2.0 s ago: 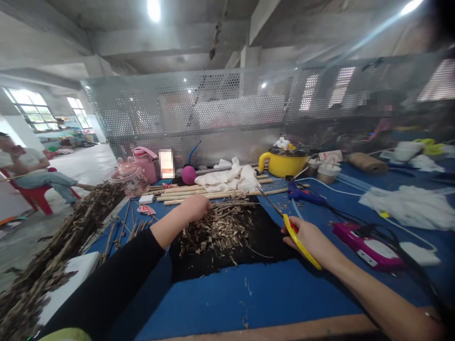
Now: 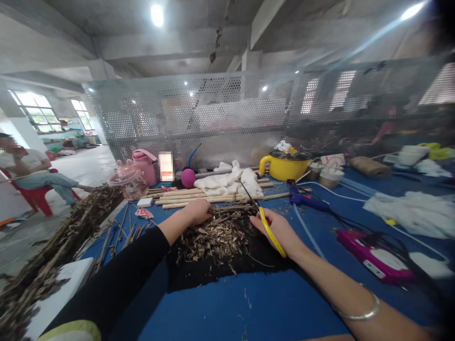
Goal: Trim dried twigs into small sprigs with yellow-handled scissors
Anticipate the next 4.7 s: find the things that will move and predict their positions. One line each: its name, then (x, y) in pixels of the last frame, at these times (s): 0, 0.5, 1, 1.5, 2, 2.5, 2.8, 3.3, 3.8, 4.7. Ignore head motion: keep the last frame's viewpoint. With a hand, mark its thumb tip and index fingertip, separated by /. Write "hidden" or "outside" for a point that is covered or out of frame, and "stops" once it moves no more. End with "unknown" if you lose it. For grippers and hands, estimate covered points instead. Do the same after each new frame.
yellow-handled scissors: (262, 217) (264, 215) (264, 215) (264, 215) (263, 212) (265, 210) (251, 198) (238, 215) (249, 213) (262, 212)
left hand: (212, 217)/(211, 212) (206, 205)/(210, 202) (207, 204)/(206, 208) (225, 222)/(225, 219) (215, 211)/(223, 205) (212, 212)/(212, 201) (201, 212)/(198, 196) (218, 228)/(213, 207) (184, 214)/(188, 205) (253, 310)/(251, 302)
right hand: (251, 219)/(259, 224) (253, 216)/(261, 222) (252, 218)/(261, 223) (252, 217)/(260, 222) (254, 214)/(263, 221) (253, 211)/(258, 215) (235, 197)/(238, 202) (232, 201)/(222, 208) (251, 199)/(248, 203) (262, 198)/(257, 198)

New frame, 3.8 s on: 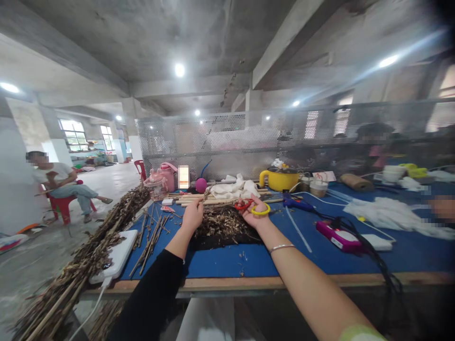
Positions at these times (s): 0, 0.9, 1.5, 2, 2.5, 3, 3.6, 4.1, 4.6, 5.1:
yellow-handled scissors: (248, 206) (258, 205) (257, 205) (251, 205) (246, 216) (233, 216) (234, 220) (235, 216) (234, 203) (237, 207)
dried twig with pods: hidden hidden hidden (217, 206) (212, 205) (215, 212) (217, 216) (215, 211) (219, 202) (215, 212)
left hand: (202, 202)/(204, 199) (249, 259)/(249, 258) (207, 208)/(206, 200) (220, 209)/(221, 210) (208, 208)/(211, 214) (214, 213)/(214, 221) (214, 217)/(215, 224) (212, 212)/(213, 221) (219, 204)/(219, 202) (225, 211)/(224, 209)
right hand: (250, 196)/(247, 197) (258, 195)/(254, 194) (257, 196)/(251, 194) (256, 194)/(247, 197) (237, 209)/(248, 230) (220, 214)/(236, 229) (222, 222)/(236, 231) (224, 216)/(238, 228) (225, 205)/(232, 209) (229, 204)/(234, 210)

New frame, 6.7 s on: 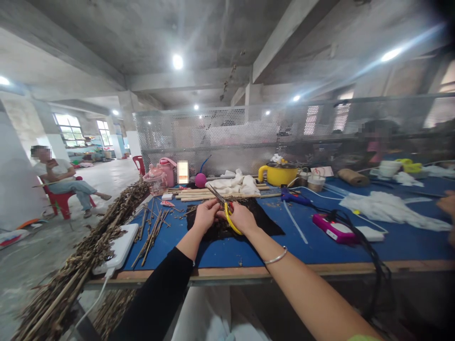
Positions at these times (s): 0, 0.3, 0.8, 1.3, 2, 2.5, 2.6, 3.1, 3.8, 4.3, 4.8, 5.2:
yellow-handled scissors: (226, 208) (225, 208) (226, 208) (225, 209) (225, 210) (226, 209) (226, 209) (225, 210) (232, 198) (228, 200) (224, 208) (225, 207)
left hand: (221, 205)/(222, 200) (220, 204)/(222, 201) (221, 205)/(223, 202) (221, 204)/(221, 199) (222, 208)/(224, 203) (224, 208)/(224, 203) (223, 208)/(224, 203) (221, 208)/(221, 201) (215, 205)/(213, 202) (215, 201)/(212, 198) (220, 203)/(220, 200) (223, 207)/(223, 198)
right hand: (220, 214)/(230, 210) (218, 216)/(230, 209) (218, 216)/(229, 209) (219, 214)/(230, 212) (219, 217)/(230, 210) (218, 216)/(229, 210) (218, 216)/(229, 211) (219, 216)/(229, 213) (227, 202)/(239, 195) (222, 202)/(228, 202) (218, 215)/(228, 205) (218, 213)/(229, 208)

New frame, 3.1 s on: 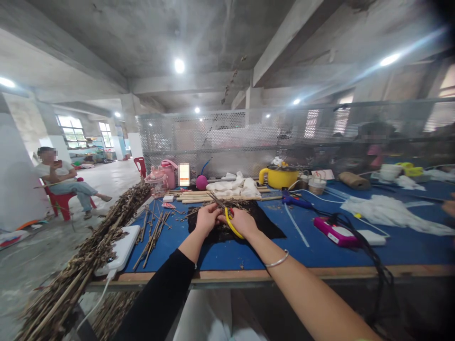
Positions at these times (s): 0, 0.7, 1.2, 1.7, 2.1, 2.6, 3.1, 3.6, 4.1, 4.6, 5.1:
yellow-handled scissors: (226, 212) (233, 201) (229, 203) (225, 210) stops
left hand: (222, 210)/(222, 203) (216, 207)/(214, 205) (216, 203)/(213, 200) (221, 206)/(221, 202) (225, 209)/(224, 201) (222, 207)/(220, 200) (223, 209)/(224, 204) stops
right hand: (220, 218)/(230, 216) (228, 204)/(240, 197) (224, 205)/(229, 204) (219, 217)/(229, 207) (219, 215)/(230, 211) (220, 215)/(229, 214) stops

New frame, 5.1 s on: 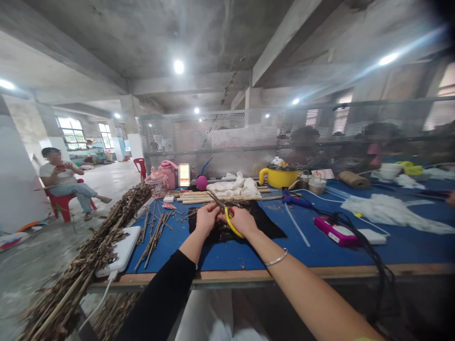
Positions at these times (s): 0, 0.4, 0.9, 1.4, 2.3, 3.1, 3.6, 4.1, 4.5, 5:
yellow-handled scissors: (226, 211) (225, 211) (227, 211) (227, 212) (225, 212) (226, 212) (226, 212) (225, 212) (226, 212) (235, 206)
right hand: (220, 217)/(230, 215) (219, 219)/(231, 213) (220, 215)/(229, 212) (220, 217)/(230, 212) (219, 219)/(230, 211) (220, 219)/(230, 211) (219, 218)/(230, 213) (220, 218)/(230, 216) (220, 218)/(230, 215) (225, 211)/(240, 205)

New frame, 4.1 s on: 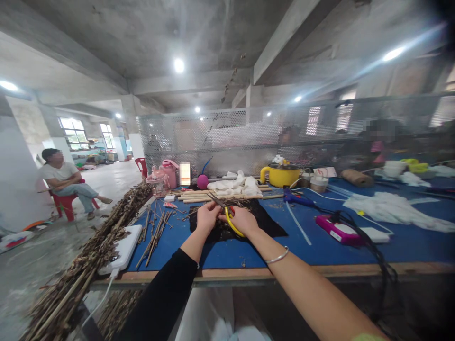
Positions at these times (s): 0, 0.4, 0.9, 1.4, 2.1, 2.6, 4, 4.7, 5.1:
yellow-handled scissors: (226, 211) (227, 211) (235, 204) (227, 210) stops
right hand: (221, 217)/(231, 214) (220, 216)/(231, 214) (225, 210)/(241, 204) (221, 216)/(232, 208) (222, 216)/(231, 209) (222, 217)/(232, 211) stops

